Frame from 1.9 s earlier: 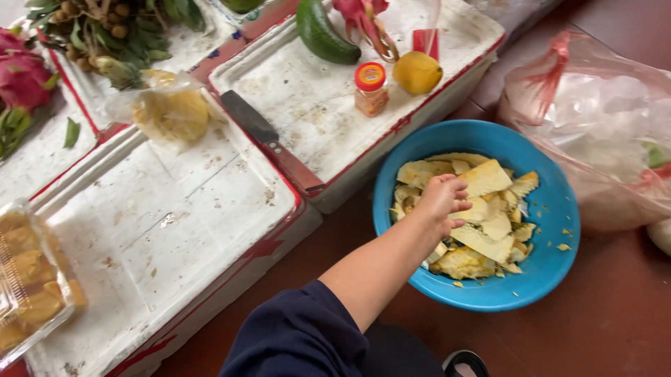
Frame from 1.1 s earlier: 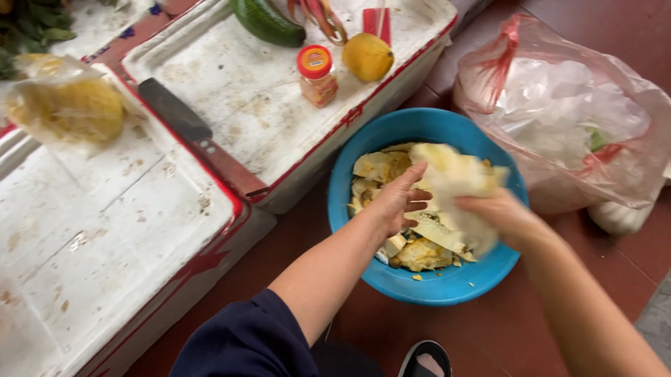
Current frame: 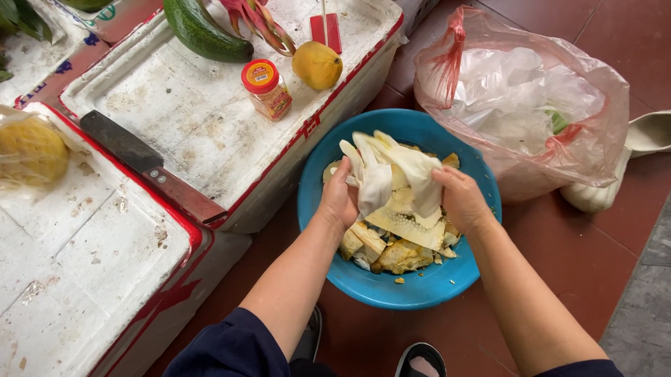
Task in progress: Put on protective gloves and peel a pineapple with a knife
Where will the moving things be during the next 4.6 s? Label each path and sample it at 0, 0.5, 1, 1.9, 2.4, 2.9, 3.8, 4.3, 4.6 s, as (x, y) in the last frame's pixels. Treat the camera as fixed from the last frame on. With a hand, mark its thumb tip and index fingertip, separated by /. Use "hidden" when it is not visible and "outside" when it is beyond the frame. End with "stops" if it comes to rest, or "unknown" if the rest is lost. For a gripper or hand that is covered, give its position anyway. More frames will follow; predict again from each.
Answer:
left hand: (347, 154)/(364, 152) (375, 151)/(394, 163) (344, 146)/(380, 140) (353, 142)/(388, 144) (402, 173)/(393, 180) (387, 190)/(393, 160) (362, 217)/(372, 221) (361, 185)/(358, 188) (369, 173)/(367, 174)
right hand: (429, 170)/(428, 169) (392, 209)/(396, 190) (394, 220)/(398, 193) (417, 199)/(422, 174) (407, 182)/(409, 178) (407, 181)/(410, 175) (367, 225)/(379, 232) (359, 177)/(378, 180) (376, 162)/(388, 166)

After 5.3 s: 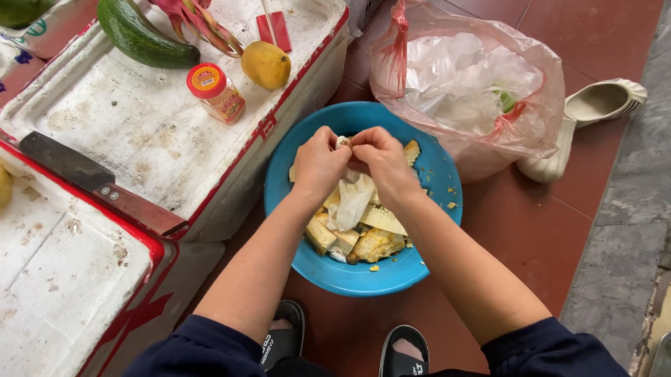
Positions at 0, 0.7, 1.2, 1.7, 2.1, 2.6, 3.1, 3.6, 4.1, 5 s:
left hand: (345, 152)/(340, 152) (359, 181)/(356, 186) (385, 191)/(380, 192) (398, 185)/(392, 186) (376, 168)/(373, 168) (399, 185)/(389, 170) (414, 188)/(406, 188) (423, 193)/(412, 193) (413, 187)/(397, 175) (349, 138)/(346, 141)
right hand: (355, 149)/(352, 140) (356, 193)/(346, 192) (386, 161)/(391, 150) (400, 157)/(395, 146) (380, 166)/(382, 174) (371, 168)/(371, 180) (404, 172)/(388, 180) (395, 127)/(366, 129) (408, 103)/(373, 106) (407, 112)/(349, 105)

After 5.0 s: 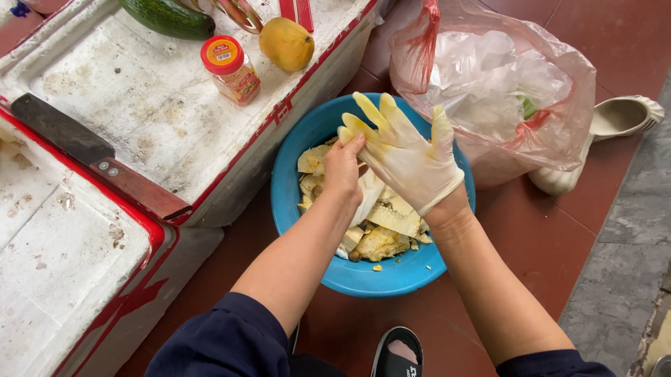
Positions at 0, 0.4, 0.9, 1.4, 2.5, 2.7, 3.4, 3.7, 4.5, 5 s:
left hand: (367, 132)/(362, 136) (367, 149)/(375, 157) (433, 199)/(423, 189) (437, 176)/(411, 161) (468, 222)/(446, 221) (453, 210)/(429, 191) (479, 209)/(463, 182) (471, 225)/(476, 225) (384, 146)/(378, 125) (330, 160)/(331, 148)
right hand: (447, 112)/(379, 98) (470, 99)/(410, 76) (451, 98)/(416, 69) (394, 99)/(391, 97) (499, 79)/(451, 67) (502, 76)/(457, 56) (415, 96)/(425, 65) (388, 95)/(427, 54) (362, 205)/(372, 195) (360, 210)/(361, 209)

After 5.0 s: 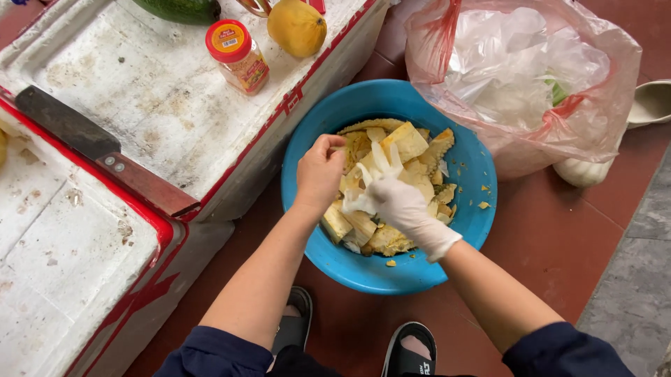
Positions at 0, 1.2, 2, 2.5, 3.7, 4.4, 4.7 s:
left hand: (343, 154)/(345, 141) (349, 192)/(350, 182) (341, 194)/(331, 169) (339, 190)/(332, 164) (351, 212)/(345, 203) (336, 196)/(335, 193) (337, 186)/(336, 191)
right hand: (374, 205)/(374, 204) (360, 192)/(364, 193) (363, 193)/(366, 189) (360, 192)/(368, 174) (358, 214)/(365, 219) (342, 212)/(351, 224) (341, 209)/(348, 221)

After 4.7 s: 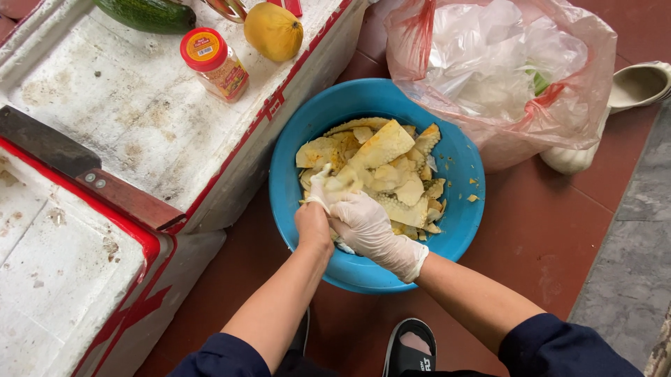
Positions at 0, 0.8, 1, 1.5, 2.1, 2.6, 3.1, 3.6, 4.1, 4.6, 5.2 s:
left hand: (324, 188)/(324, 192) (352, 181)/(352, 185) (363, 169)/(368, 138) (386, 174)/(387, 146) (330, 132)/(384, 112) (305, 127)/(346, 89) (335, 109)/(368, 108) (357, 120)/(358, 110) (346, 106)/(397, 160) (291, 114)/(318, 104) (376, 130)/(356, 115)
right hand: (328, 210)/(337, 222) (349, 193)/(353, 176) (353, 195)/(357, 188) (351, 208)/(354, 205) (402, 163)/(410, 164) (373, 179)/(377, 162) (363, 207)/(356, 209) (363, 181)/(362, 170) (352, 194)/(341, 195) (358, 196)/(365, 201) (322, 204)/(330, 188)

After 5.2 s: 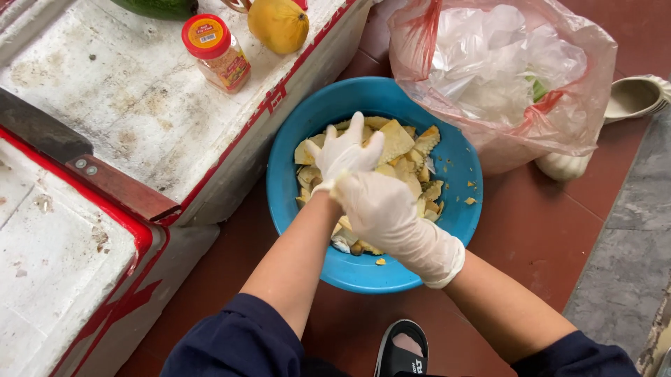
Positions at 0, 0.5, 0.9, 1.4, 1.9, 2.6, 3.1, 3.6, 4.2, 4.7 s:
knife with wooden handle: (77, 156) (77, 156) (77, 156) (77, 156) (77, 156) (77, 156) (95, 139) (408, 218) (407, 234) (407, 234)
pink plastic bag filled with clear bags: (502, 71) (502, 71) (502, 71) (494, 64) (455, 28) (464, 39) stops
left hand: (379, 130)/(359, 114) (309, 71)/(346, 45) (269, 80)/(315, 61) (282, 185)/(315, 171) (295, 189)/(318, 179) (252, 317)/(268, 283) (254, 324)/(273, 301) (311, 257)/(310, 240) (347, 308)/(352, 321) (463, 291)/(462, 288)
right hand: (324, 202)/(333, 186) (398, 152)/(367, 156) (386, 231)/(358, 194) (466, 143)/(456, 121) (445, 96)/(442, 88) (210, 192)/(185, 163) (183, 195)/(118, 140) (440, 251)/(438, 229) (567, 292)/(581, 262) unknown

